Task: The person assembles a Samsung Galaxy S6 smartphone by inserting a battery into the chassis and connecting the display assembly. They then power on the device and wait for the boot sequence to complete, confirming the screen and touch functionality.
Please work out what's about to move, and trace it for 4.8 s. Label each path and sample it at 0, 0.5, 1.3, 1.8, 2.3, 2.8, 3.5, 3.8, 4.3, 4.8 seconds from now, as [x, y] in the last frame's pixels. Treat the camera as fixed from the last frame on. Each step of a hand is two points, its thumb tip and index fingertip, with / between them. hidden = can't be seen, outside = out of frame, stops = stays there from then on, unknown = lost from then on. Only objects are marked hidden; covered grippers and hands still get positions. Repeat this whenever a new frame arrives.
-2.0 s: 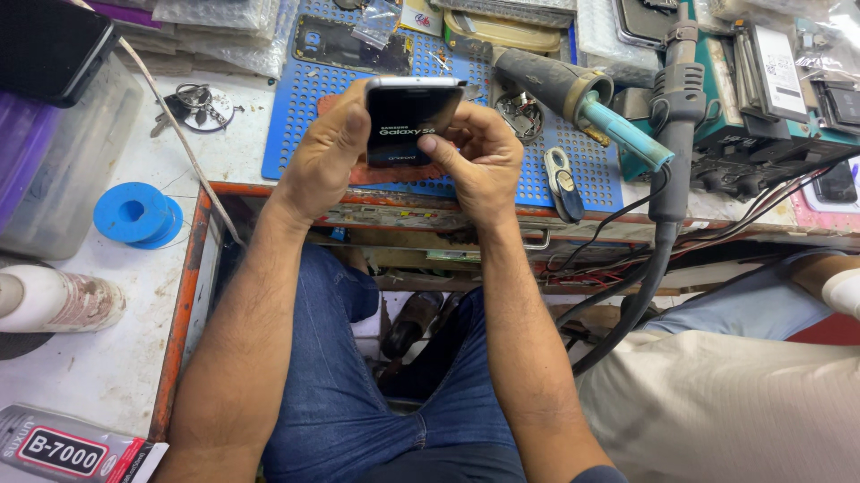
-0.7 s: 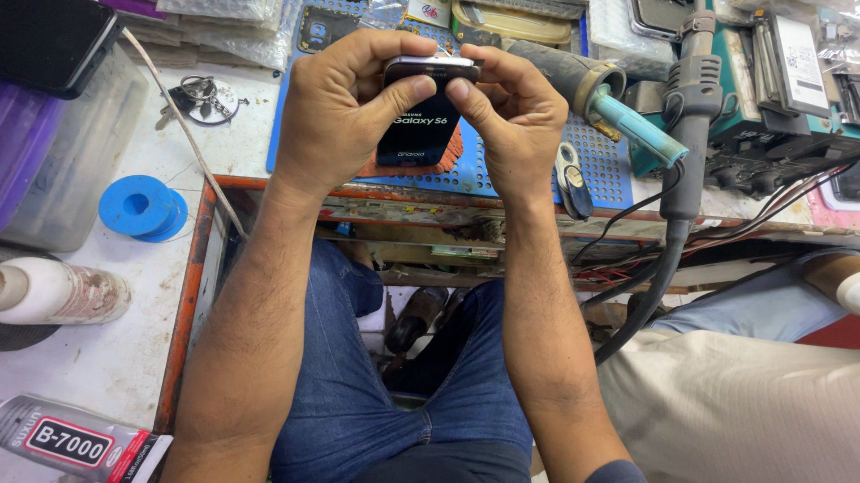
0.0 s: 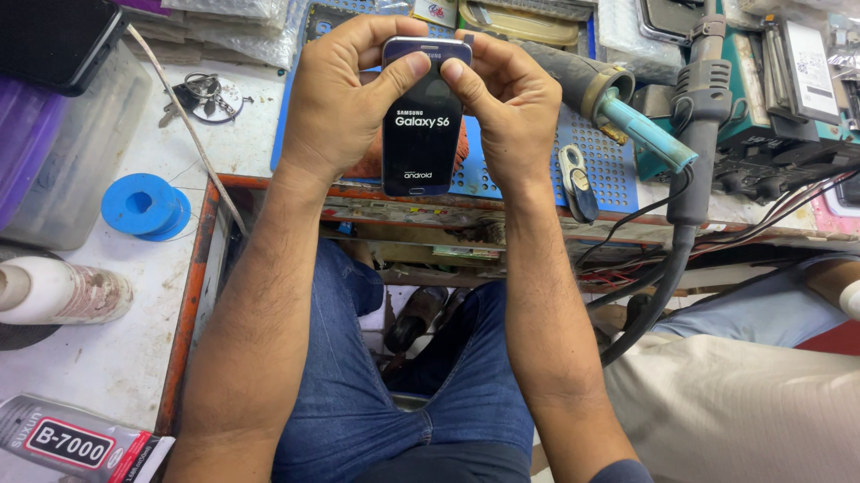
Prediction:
blue Samsung Galaxy S6 smartphone: [422, 118] [410, 115] [390, 96] [394, 103] [399, 112] [404, 114] [388, 110] [385, 110] [393, 92] [384, 96]
left hand: [423, 60]/[424, 32] [398, 53]/[397, 29] [343, 41]/[341, 21] [380, 66]/[343, 23] [388, 68]/[346, 31] [397, 63]/[352, 29] [360, 108]/[334, 79] [364, 108]/[336, 74] [379, 51]/outside [384, 70]/[397, 41]
right hand: [452, 68]/[462, 34] [441, 94]/[445, 60] [421, 162]/[436, 120] [438, 154]/[437, 129] [430, 144]/[421, 131] [439, 142]/[426, 128] [443, 132]/[426, 108] [428, 123]/[424, 102] [406, 139]/[419, 99] [390, 144]/[405, 106]

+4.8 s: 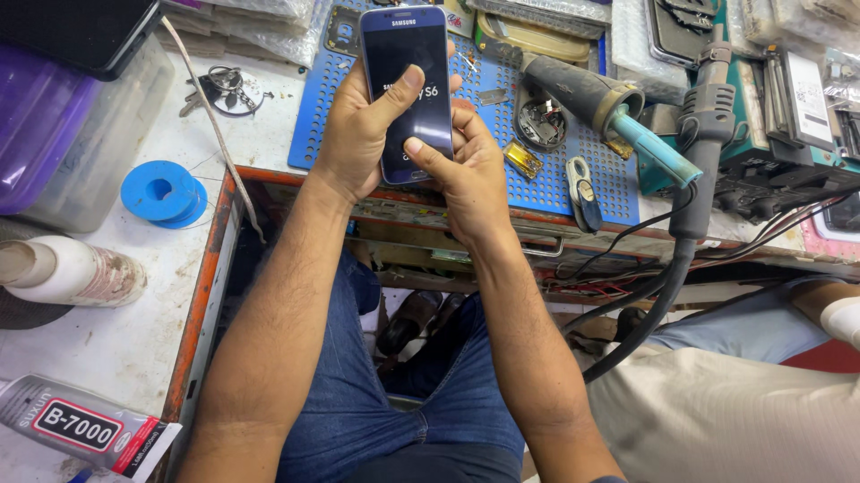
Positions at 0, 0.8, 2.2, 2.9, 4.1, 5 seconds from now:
blue Samsung Galaxy S6 smartphone: [410, 97] [398, 87] [450, 76] [437, 91] [434, 93] [422, 91]
left hand: [414, 71]/[426, 44] [387, 62]/[432, 59] [380, 74]/[397, 19] [419, 109]/[430, 58] [422, 121]/[427, 59] [387, 88]/[420, 58]
right hand: [411, 143]/[427, 107] [420, 136]/[434, 114] [450, 110]/[460, 76] [439, 122]/[448, 94] [436, 121]/[446, 93] [496, 105]/[499, 78]

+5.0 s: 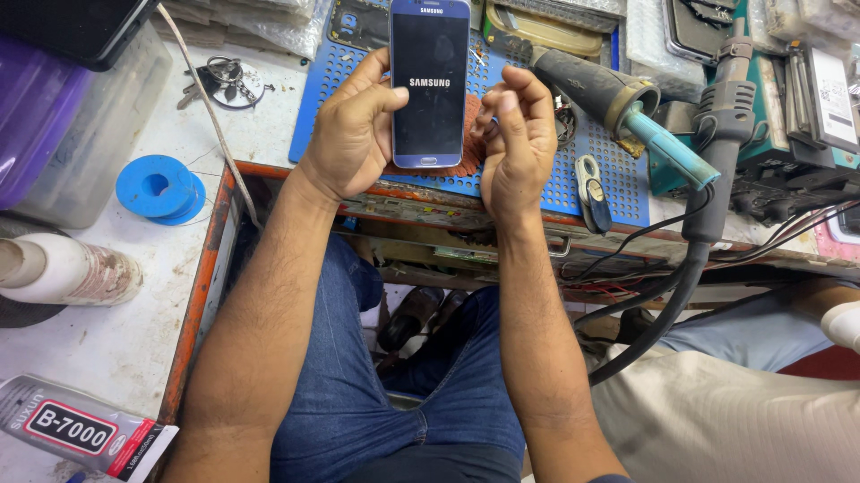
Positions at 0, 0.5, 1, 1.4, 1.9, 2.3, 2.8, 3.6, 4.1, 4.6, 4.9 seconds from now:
left hand: [392, 80]/[427, 49] [390, 116]/[419, 48] [405, 86]/[424, 48] [384, 58]/[431, 43] [373, 47]/[412, 40] [372, 49]/[414, 34] [374, 49]/[414, 34] [371, 50]/[411, 36] stops
right hand: [506, 99]/[509, 71] [460, 124]/[481, 79] [447, 125]/[477, 75] [446, 123]/[476, 77] [458, 120]/[484, 78] [467, 116]/[485, 85] [467, 129]/[491, 102] [475, 140]/[489, 108] unknown

